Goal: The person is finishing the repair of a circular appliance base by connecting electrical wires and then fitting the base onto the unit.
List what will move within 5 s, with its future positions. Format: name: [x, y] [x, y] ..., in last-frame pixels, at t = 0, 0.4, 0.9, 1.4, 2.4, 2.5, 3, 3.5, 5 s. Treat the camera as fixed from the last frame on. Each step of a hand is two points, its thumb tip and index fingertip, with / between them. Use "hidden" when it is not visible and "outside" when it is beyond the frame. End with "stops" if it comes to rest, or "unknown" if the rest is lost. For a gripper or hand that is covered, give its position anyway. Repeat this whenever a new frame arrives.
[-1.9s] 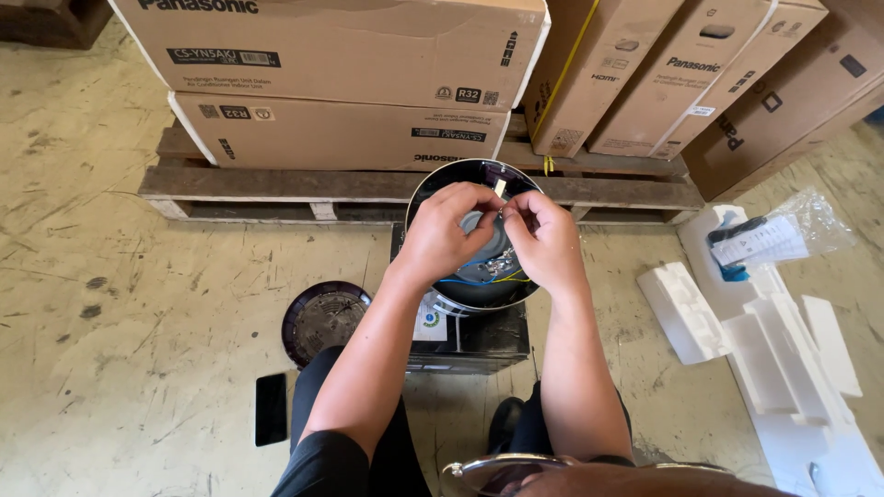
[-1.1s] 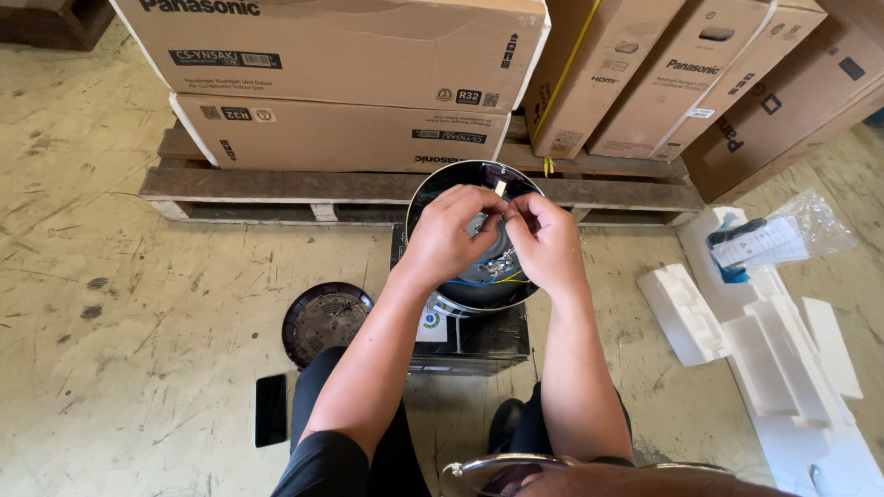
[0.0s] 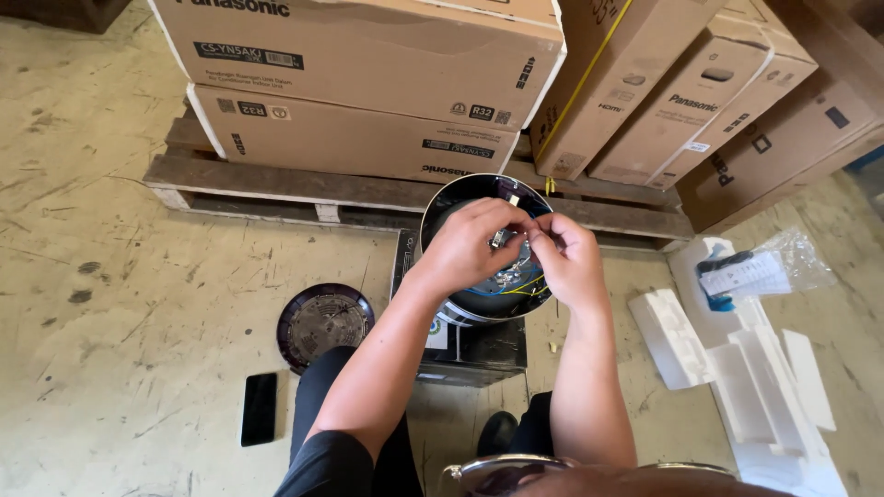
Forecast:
left hand: [524, 238]/[531, 229] [358, 217]/[370, 203] [306, 368]/[309, 362] [324, 348]/[328, 342] [311, 468]/[310, 465] [322, 477]/[324, 483] [315, 397]/[310, 388] [438, 299]/[440, 286] [516, 304]/[506, 302]
right hand: [532, 232]/[526, 236] [588, 285]/[588, 285] [581, 358]/[578, 365] [573, 349]/[568, 358] [552, 369]/[553, 368] [562, 375]/[564, 375] [560, 389]/[562, 383] [579, 351]/[583, 342] [554, 253]/[563, 242]

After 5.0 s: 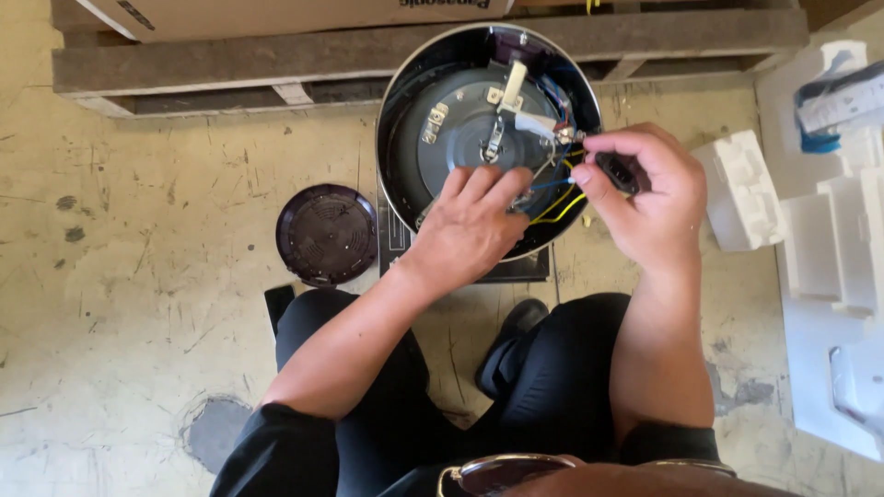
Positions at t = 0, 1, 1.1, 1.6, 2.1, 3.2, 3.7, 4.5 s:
round steel cooker body with exposed wiring: [489, 142] [482, 151] [482, 147] [480, 148] [485, 143] [502, 149] [501, 154] [502, 161]
black power socket with yellow and blue wires: [615, 171] [616, 176] [619, 180] [613, 175] [612, 163] [639, 164] [632, 175] [632, 191]
left hand: [521, 229]/[505, 231] [531, 257]/[529, 255] [532, 264]/[537, 257] [516, 274]/[528, 257] [493, 248]/[505, 237] [491, 224]/[513, 218] [491, 225]/[514, 214] [490, 227]/[514, 208]
right hand: [573, 162]/[590, 140] [546, 244]/[561, 238] [551, 240]/[560, 232] [555, 243]/[562, 229] [530, 227]/[526, 216] [540, 201]/[529, 198] stops

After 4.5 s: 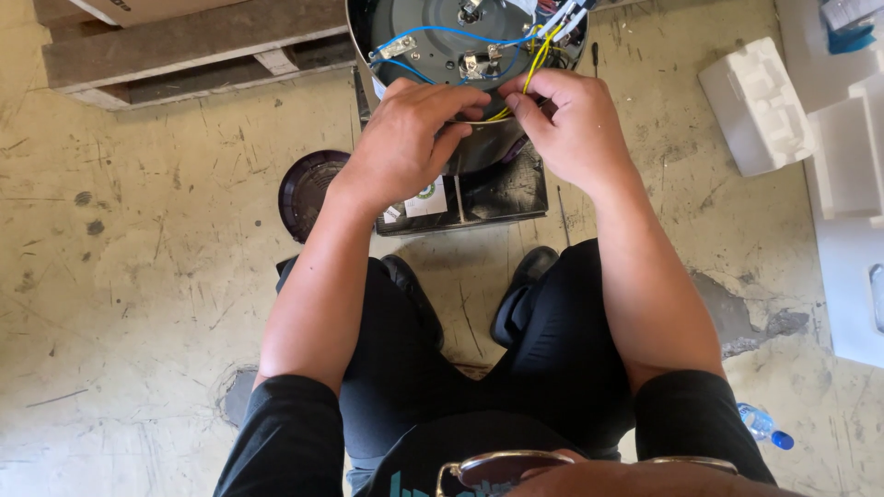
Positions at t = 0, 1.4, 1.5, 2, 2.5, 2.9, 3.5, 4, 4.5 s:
round steel cooker body with exposed wiring: [467, 48] [444, 61] [446, 62] [444, 58] [441, 54] [443, 72] [445, 113] stops
black power socket with yellow and blue wires: [579, 6] [514, 244] stops
left hand: [464, 127]/[486, 100] [409, 182]/[429, 178] [412, 183]/[433, 179] [461, 169]/[464, 143] [519, 159]/[513, 145] [412, 60]/[405, 51] [353, 62]/[365, 35] [357, 63]/[356, 63] [359, 72]/[360, 57]
right hand: [512, 96]/[502, 94] [559, 61]/[577, 32] [562, 64]/[579, 32] [598, 28]/[596, 11] [559, 33]/outside [561, 58]/[568, 19] [562, 110]/[576, 54] [557, 79]/[562, 58] [513, 71]/[502, 62]

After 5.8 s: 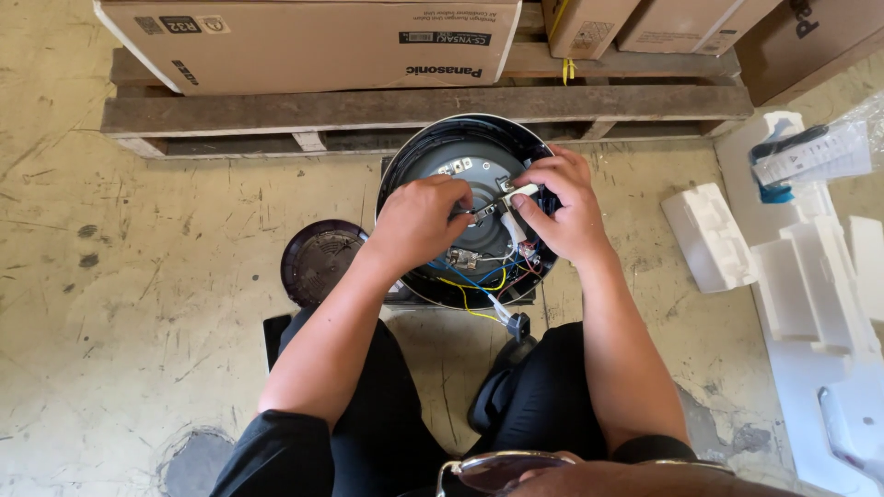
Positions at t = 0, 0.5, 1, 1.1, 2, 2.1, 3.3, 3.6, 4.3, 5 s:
round steel cooker body with exposed wiring: [470, 214] [470, 212] [470, 212] [470, 212] [471, 209] [471, 209] [470, 210] [470, 203] [431, 213] [458, 210]
left hand: [464, 218]/[463, 209] [470, 216]/[466, 208] [470, 220]/[466, 220] [472, 218]/[467, 218] [464, 200]/[464, 193] [460, 190]/[459, 182] [431, 182]/[416, 113] [404, 149]/[413, 130] [373, 138]/[381, 125] [391, 142]/[401, 129]
right hand: [513, 195]/[518, 182] [512, 196]/[517, 182] [512, 196]/[517, 182] [513, 194]/[516, 182] [560, 160]/[558, 151] [562, 163]/[558, 152] [558, 166]/[557, 157] [558, 163]/[554, 158] [524, 177]/[527, 164] [562, 164]/[541, 168]

